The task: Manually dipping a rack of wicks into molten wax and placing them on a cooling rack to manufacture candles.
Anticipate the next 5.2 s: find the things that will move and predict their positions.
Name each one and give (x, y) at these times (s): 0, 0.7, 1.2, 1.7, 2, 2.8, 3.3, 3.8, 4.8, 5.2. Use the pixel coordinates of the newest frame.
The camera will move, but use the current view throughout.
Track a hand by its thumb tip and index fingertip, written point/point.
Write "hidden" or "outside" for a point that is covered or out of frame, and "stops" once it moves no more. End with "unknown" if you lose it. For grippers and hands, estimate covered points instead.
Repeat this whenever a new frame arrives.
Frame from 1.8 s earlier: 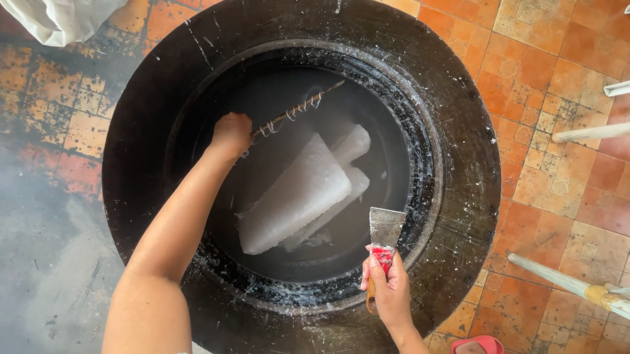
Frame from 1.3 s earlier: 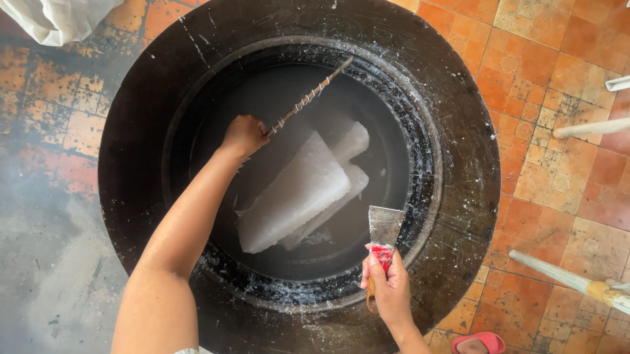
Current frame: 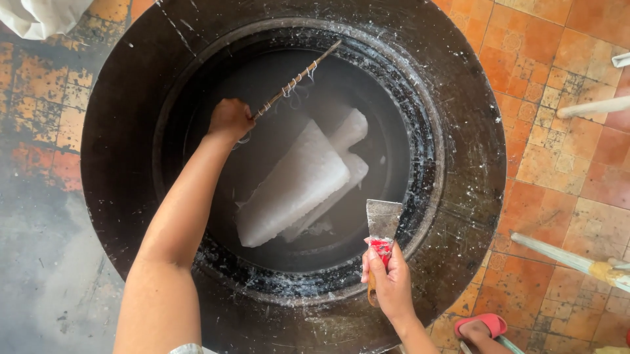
wooden stick with white wicks: (268, 105) (283, 104) (277, 104) (278, 105) (276, 104) (275, 110) (266, 105) (324, 316) outside outside
metal scraper with red and wood handle: (380, 246) (379, 243) (382, 243) (381, 243) (380, 243) (388, 249) (505, 127) (487, 295) (621, 342) (618, 308)
left hand: (253, 122)/(251, 123) (264, 119)/(265, 120) (263, 119)/(259, 117) (266, 120)/(261, 118) (260, 120)/(258, 117) (261, 124)/(255, 126) (229, 126)/(232, 129) (272, 289)/(291, 301) outside outside
right hand: (371, 251)/(366, 250) (369, 250)/(363, 244) (372, 249)/(366, 244) (371, 251)/(365, 243) (371, 251)/(364, 243) (369, 257)/(371, 247) (464, 155)/(461, 129) (426, 343)/(413, 304) outside/(564, 342) (570, 337)/(564, 310)

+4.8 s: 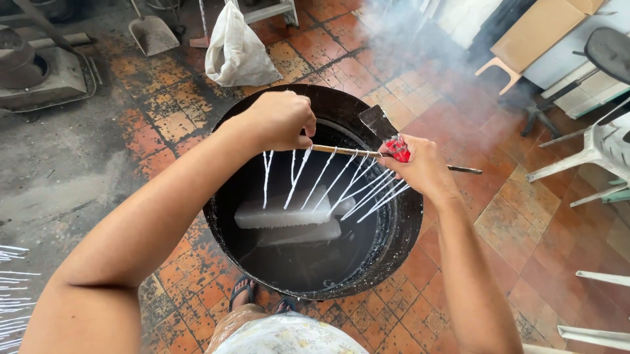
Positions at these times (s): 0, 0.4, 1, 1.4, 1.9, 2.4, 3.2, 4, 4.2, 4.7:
wooden stick with white wicks: (333, 149) (342, 152) (347, 153) (351, 154) (350, 154) (352, 158) (352, 156) (351, 149) (351, 147) (354, 139)
metal scraper with red and wood handle: (395, 146) (399, 148) (404, 150) (407, 151) (407, 153) (408, 155) (409, 154) (415, 149) (413, 146) (449, 136)
left hand: (309, 143)/(309, 137) (316, 149)/(315, 145) (319, 148)/(319, 147) (326, 150)/(327, 146) (327, 153)/(326, 149) (323, 149)/(328, 141) (335, 149)/(335, 144) (286, 143)/(290, 139) (277, 137)/(282, 137) (267, 128)/(266, 125)
right hand: (381, 165)/(385, 157) (388, 166)/(389, 155) (392, 167)/(395, 154) (394, 167)/(396, 155) (393, 171)/(399, 157) (395, 173)/(398, 161) (395, 174)/(400, 159) (401, 168)/(402, 158) (400, 165)/(403, 154) (423, 145)/(429, 137)

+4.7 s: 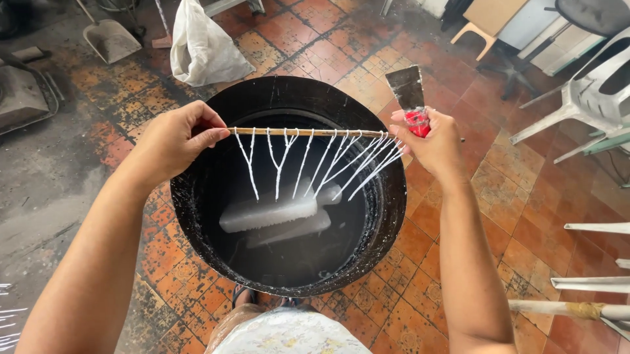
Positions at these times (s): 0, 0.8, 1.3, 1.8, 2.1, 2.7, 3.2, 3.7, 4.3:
wooden stick with white wicks: (317, 133) (313, 122) (312, 120) (321, 110) (328, 101) (316, 91) (313, 88) (315, 95) (324, 97)
metal scraper with red and wood handle: (415, 117) (444, 144) (424, 153) (403, 163) (378, 181) (377, 178) (348, 208) (377, 156) (347, 214)
left hand: (221, 133)/(220, 129) (212, 127)/(210, 129) (206, 128)/(204, 130) (207, 121)/(205, 122) (202, 113)/(199, 116) (188, 109)/(181, 112) (184, 109)/(178, 113) (189, 115)/(183, 118) (196, 116)/(191, 118)
right hand: (390, 129)/(396, 120) (448, 143)/(446, 137) (424, 155)/(422, 156) (402, 165)/(401, 164) (376, 184)/(378, 190) (375, 180)/(377, 179) (350, 211)/(352, 217) (376, 158)/(378, 158) (351, 217)/(352, 224)

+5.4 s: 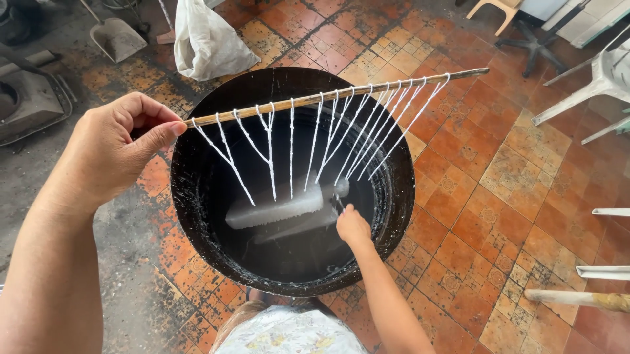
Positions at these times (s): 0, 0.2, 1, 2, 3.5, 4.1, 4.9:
wooden stick with white wicks: (321, 96) (320, 98) (321, 104) (324, 113) (354, 123) (356, 133) (357, 128)
metal scraper with red and wood handle: (342, 208) (345, 198) (332, 232) (328, 208) (308, 240) (328, 177) (315, 248)
left hand: (181, 126)/(178, 129) (180, 129)/(175, 131) (183, 136)/(181, 139) (189, 146)/(186, 149) (232, 154)/(228, 154) (241, 167)/(239, 168) (242, 167)/(240, 166)
right hand: (345, 212)/(347, 216) (344, 203)/(345, 213) (337, 232)/(339, 239) (330, 213)/(333, 218) (312, 243)/(318, 246) (327, 186)/(329, 185) (320, 252)/(325, 257)

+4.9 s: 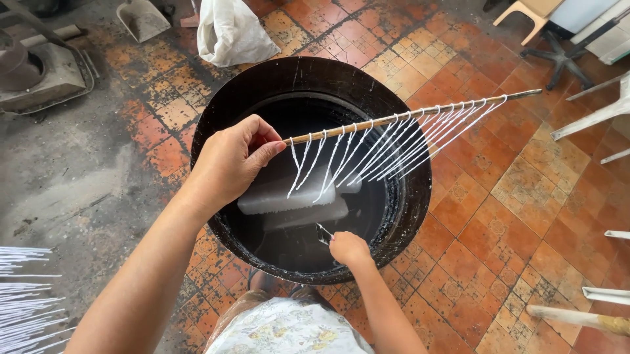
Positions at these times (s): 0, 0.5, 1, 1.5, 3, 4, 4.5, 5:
wooden stick with white wicks: (396, 117) (401, 119) (406, 122) (395, 143) (393, 139) (360, 83) (342, 71) (239, 44)
metal scraper with red and wood handle: (329, 238) (312, 186) (313, 240) (404, 161) (388, 172) (340, 195) (368, 160) (344, 180)
left hand: (279, 146)/(276, 145) (286, 148)/(283, 147) (287, 148)/(284, 147) (284, 160)/(282, 158) (279, 159)/(277, 158) (220, 126)/(215, 131) (197, 120)/(190, 127) (44, 148)/(35, 155)
right hand: (333, 242)/(337, 248) (314, 196)/(316, 198) (316, 243)/(323, 247) (374, 163)/(377, 155) (365, 176)/(377, 187) (341, 201)/(346, 205) (364, 164)/(369, 166) (341, 186)/(347, 192)

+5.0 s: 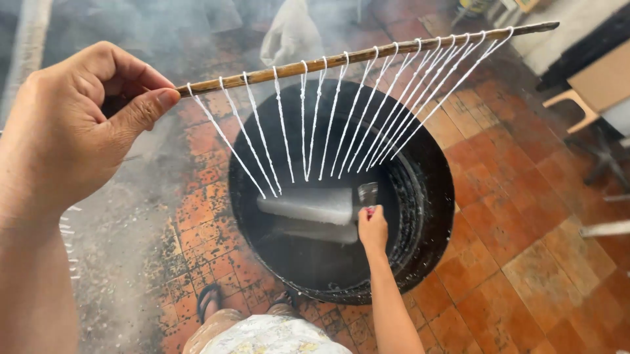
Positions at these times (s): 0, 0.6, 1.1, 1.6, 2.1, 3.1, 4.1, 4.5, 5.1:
wooden stick with white wicks: (346, 59) outside outside outside outside outside outside stops
metal scraper with red and wood handle: (369, 206) (212, 141) outside outside outside outside outside outside outside
right hand: (365, 210)/(369, 217) (176, 117)/(183, 115) outside outside outside outside outside outside outside

